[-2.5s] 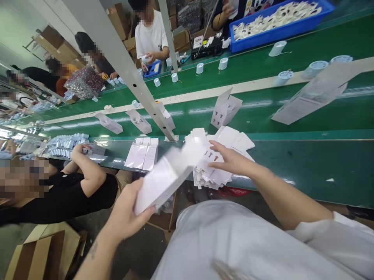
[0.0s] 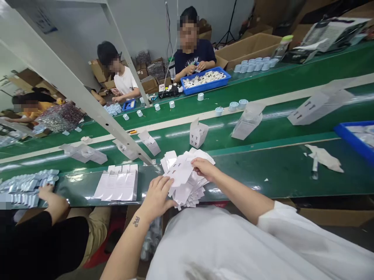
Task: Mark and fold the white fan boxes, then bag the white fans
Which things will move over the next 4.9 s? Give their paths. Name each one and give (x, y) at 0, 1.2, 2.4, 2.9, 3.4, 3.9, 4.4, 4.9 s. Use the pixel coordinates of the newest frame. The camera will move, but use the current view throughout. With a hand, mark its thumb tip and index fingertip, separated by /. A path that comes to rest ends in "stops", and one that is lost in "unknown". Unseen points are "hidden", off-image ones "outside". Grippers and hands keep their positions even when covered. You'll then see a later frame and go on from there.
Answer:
white fan box: (182, 170) (152, 206) (131, 206) (134, 204) (144, 212) (138, 215) (137, 198) (129, 179)
white fan box: hidden hidden hidden hidden hidden hidden (166, 179) (186, 179)
left hand: (171, 194)/(174, 184) (160, 214)/(159, 207) (131, 204)/(129, 192) (136, 194)/(135, 184) (148, 206)/(143, 192) (135, 205)/(136, 195) (132, 204)/(138, 195) (133, 190)/(126, 181)
right hand: (191, 167)/(191, 166) (166, 206)/(168, 205) (151, 210)/(138, 202) (151, 213)/(135, 188) (158, 224)/(140, 194) (152, 226)/(132, 200) (153, 210)/(141, 198) (191, 177)/(205, 176)

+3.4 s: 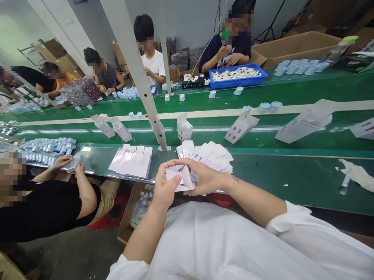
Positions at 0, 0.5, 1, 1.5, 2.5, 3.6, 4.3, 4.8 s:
white fan box: (180, 177) (173, 180) (161, 172) (147, 157) (147, 161) stops
white fan box: hidden hidden (192, 159) (201, 168) (207, 151) (207, 177) (175, 190) (129, 191)
left hand: (181, 175)/(174, 164) (166, 173)/(165, 165) (156, 175)/(158, 170) (149, 167)/(143, 158) (187, 162)/(192, 160) (190, 175)/(183, 173) (159, 194)/(146, 175) (128, 188)/(125, 183)
right hand: (186, 194)/(174, 163) (180, 195)/(164, 167) (173, 185)/(163, 172) (207, 166)/(221, 168) (214, 151)/(215, 150) (203, 174)/(208, 180) (187, 194)/(162, 181) (149, 205)/(129, 184)

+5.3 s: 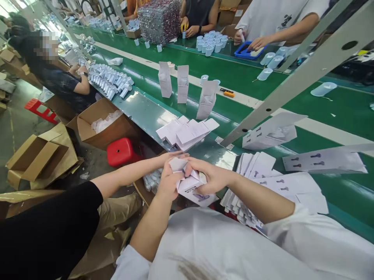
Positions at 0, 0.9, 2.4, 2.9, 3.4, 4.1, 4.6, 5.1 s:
white fan box: (192, 183) (165, 191) (116, 165) (124, 176) (132, 187) (129, 163) (110, 177) (102, 189)
red plastic stool: (123, 152) (123, 152) (123, 152) (123, 152) (123, 152) (124, 150) (117, 164) (104, 176)
left hand: (185, 172)/(179, 159) (154, 196)/(147, 184) (89, 179)/(88, 170) (38, 198)/(39, 199) (73, 166)/(74, 166) (115, 139)/(115, 139) (108, 154)/(111, 152) (102, 154)/(104, 155)
right hand: (195, 191)/(188, 177) (168, 207)/(146, 186) (92, 172)/(104, 163) unknown

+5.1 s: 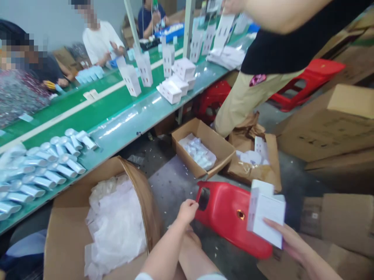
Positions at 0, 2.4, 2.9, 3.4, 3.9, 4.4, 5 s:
white fan box: (266, 214) hidden (174, 83) stops
bunch of bubble wrap bags: (117, 226) (26, 202) (118, 115) (108, 115) (86, 69) stops
white handheld fan: hidden (86, 144) (86, 144) (83, 141) (116, 105) (127, 102) (118, 88)
bubble wrap bag: hidden hidden hidden hidden (97, 106) (95, 98) (93, 85)
right hand: (259, 217)/(256, 209) (50, 179)/(49, 182) (121, 116)/(120, 118) (126, 121)/(123, 119) (106, 88)/(108, 95) (120, 89)/(119, 97) (109, 73)/(111, 81)

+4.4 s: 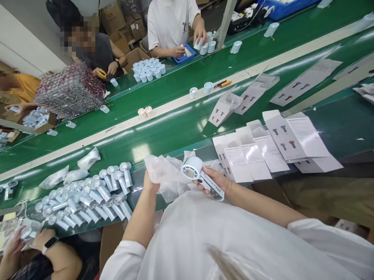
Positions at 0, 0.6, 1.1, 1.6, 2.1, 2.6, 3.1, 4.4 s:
white handheld fan: (200, 176) (195, 160) (199, 181) (206, 183) (208, 173) (203, 174) hidden hidden
bubble wrap bag: (163, 168) (168, 166) (182, 156) (191, 148) (184, 153) (208, 158) hidden hidden
right hand: (199, 169)/(194, 177) (194, 155)/(191, 157) (205, 176)/(193, 168) (202, 172)/(199, 172) (205, 164)/(208, 166) (219, 157)/(219, 167) (232, 140)/(232, 139) (240, 162)/(239, 150)

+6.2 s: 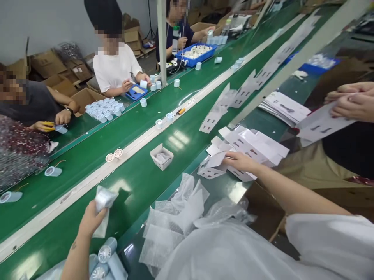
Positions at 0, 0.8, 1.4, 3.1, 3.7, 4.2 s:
white fan box: (213, 165) (221, 187) (221, 185) (177, 144) stops
white fan box: (225, 152) (225, 152) (225, 152) (200, 175) (201, 182) (213, 193)
white fan in bubble bag: outside outside outside (78, 246) (212, 191) hidden
right hand: (221, 158)/(217, 158) (222, 181)/(209, 165) (228, 197)/(213, 173) (207, 181)/(199, 173) (209, 189)/(199, 180) (228, 199)/(216, 194)

